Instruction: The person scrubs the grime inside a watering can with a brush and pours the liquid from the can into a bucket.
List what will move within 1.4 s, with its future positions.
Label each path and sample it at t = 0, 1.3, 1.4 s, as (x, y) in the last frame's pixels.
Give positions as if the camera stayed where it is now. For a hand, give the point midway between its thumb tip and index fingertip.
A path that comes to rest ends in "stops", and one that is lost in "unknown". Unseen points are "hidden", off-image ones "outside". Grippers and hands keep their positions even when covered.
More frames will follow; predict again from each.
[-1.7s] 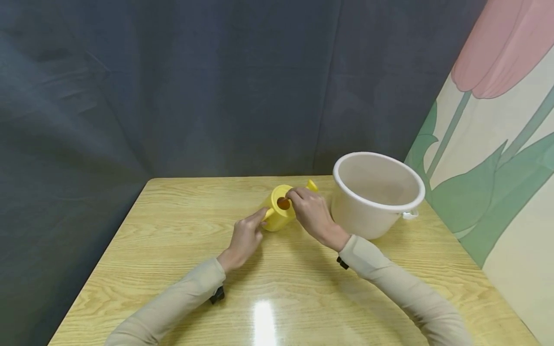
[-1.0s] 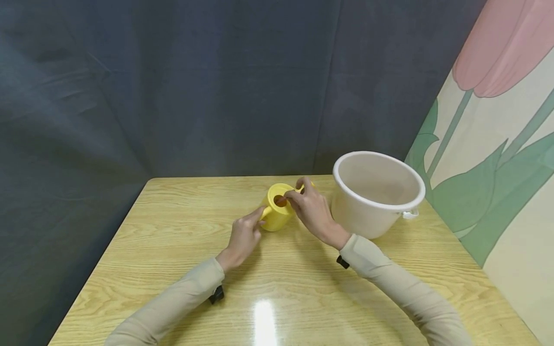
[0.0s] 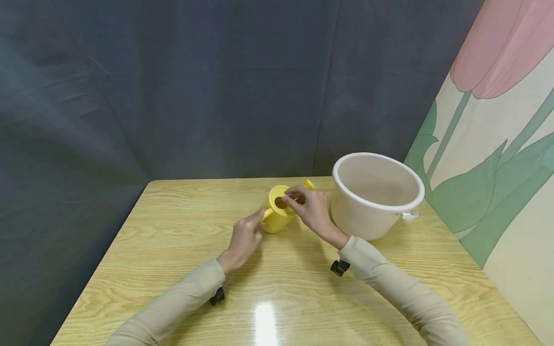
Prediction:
right hand: (290, 196) (302, 188) unknown

